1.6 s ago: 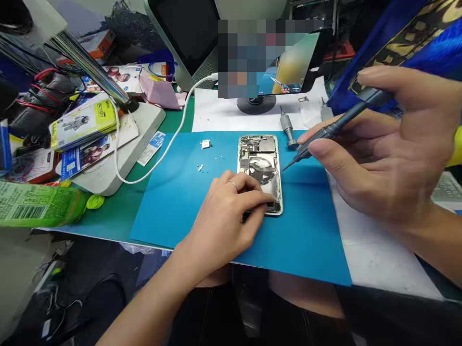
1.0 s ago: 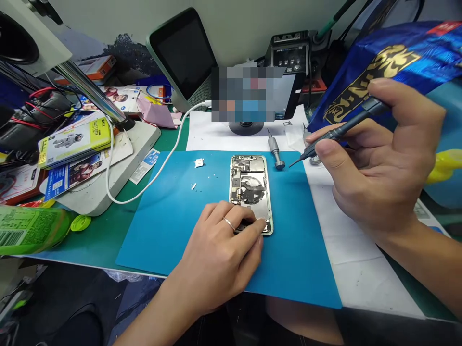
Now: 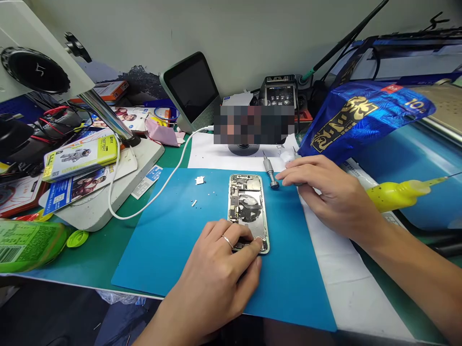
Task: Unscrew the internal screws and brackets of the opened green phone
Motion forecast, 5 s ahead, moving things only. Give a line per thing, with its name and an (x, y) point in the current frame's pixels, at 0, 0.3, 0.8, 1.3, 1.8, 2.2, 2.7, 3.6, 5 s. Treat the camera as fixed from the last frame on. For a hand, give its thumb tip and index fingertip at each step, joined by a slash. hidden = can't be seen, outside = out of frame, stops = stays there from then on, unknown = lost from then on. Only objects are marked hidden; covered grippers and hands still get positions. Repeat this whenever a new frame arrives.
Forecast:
dark gray fluted precision screwdriver: (322, 181) (328, 183) (289, 184) (282, 168) stops
light gray knurled precision screwdriver: hidden hidden hidden hidden (307, 161) (351, 169) (313, 204) (291, 191) (292, 189)
left hand: (256, 254)/(266, 243) (256, 254)/(266, 244) (256, 254)/(268, 244) (253, 258)/(270, 246) (252, 258)/(265, 246) (252, 262)/(263, 248) (251, 262)/(262, 247) (255, 265)/(268, 254) (252, 271)/(262, 246)
right hand: (299, 180)/(283, 187) (308, 173)/(296, 185) (297, 179)/(281, 183) unknown

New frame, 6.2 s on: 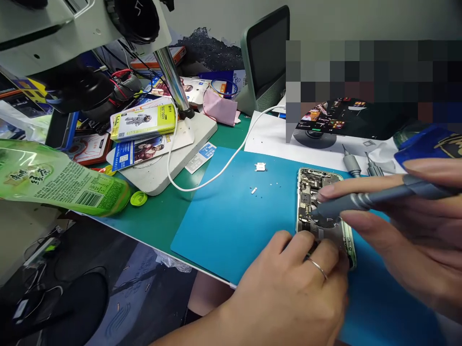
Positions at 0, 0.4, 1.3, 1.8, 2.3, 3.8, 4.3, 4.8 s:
light gray knurled precision screwdriver: (367, 200) (292, 178) (364, 171) (445, 187) (405, 204) hidden hidden (404, 280)
left hand: (348, 290)/(340, 258) (341, 288)/(331, 282) (359, 306)/(364, 282) (318, 249)/(331, 242) (321, 238)/(331, 223) (180, 171)/(177, 214) (202, 171)/(210, 205) (251, 154)/(273, 196)
right hand: (336, 200)/(369, 144) (284, 188)/(291, 156) (340, 183)/(384, 141) (450, 185)/outside (424, 204)/(448, 172) unknown

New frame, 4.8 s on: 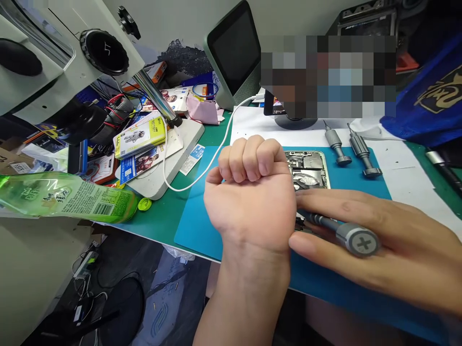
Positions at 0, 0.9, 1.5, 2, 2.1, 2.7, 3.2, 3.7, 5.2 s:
light gray knurled precision screwdriver: (334, 228) (361, 167) (349, 165) (346, 168) (347, 167) (353, 171) (354, 170) (359, 171) (358, 176)
left hand: (211, 148)/(226, 178) (214, 172)/(224, 200) (293, 206)/(299, 198) (294, 205)/(302, 202) (295, 206)/(302, 205) (301, 212)/(309, 209) (301, 209)/(308, 208) (301, 212)/(304, 207) (290, 214)/(305, 223)
right hand: (288, 238)/(274, 211) (349, 180)/(405, 119) (343, 167)/(375, 111) (342, 170)/(369, 117) (346, 170)/(374, 116) (350, 171)/(380, 114) (349, 171)/(380, 113) (351, 169)/(386, 113) (347, 184)/(389, 119)

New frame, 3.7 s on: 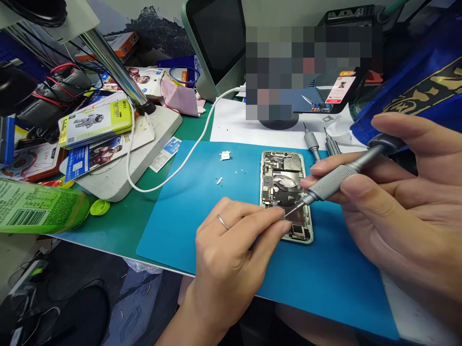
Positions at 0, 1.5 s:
left hand: (281, 218)/(285, 214) (270, 220)/(285, 231)
right hand: (335, 174)/(378, 115) (329, 189)/(381, 121)

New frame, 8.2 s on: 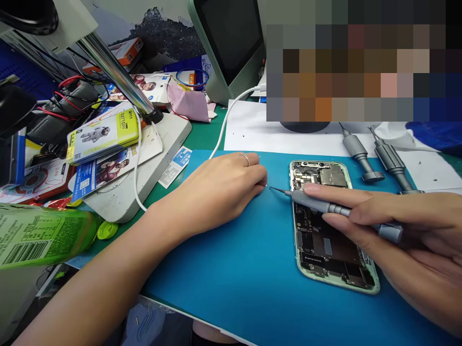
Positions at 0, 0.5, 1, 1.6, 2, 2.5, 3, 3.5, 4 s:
light gray knurled precision screwdriver: hidden hidden hidden (443, 193) (453, 193) (443, 194) (445, 195) (434, 198) (441, 198)
left hand: (262, 184)/(256, 188) (270, 188)/(268, 181) (304, 195)/(297, 187) (310, 190)/(316, 198) (317, 186)/(322, 204) (315, 182)/(313, 199) (312, 185)/(304, 203) (308, 187)/(304, 203) (309, 188)/(307, 202)

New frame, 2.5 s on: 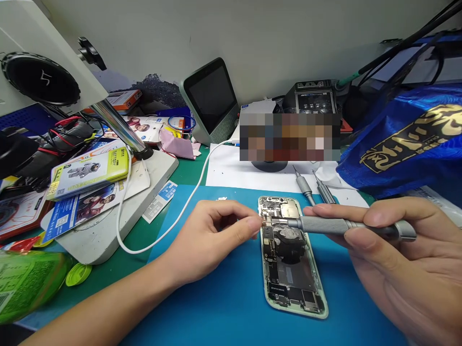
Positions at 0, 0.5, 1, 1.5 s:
right hand: (368, 226)/(382, 223) (337, 227)/(361, 227) (357, 231)/(372, 224) (341, 231)/(365, 232)

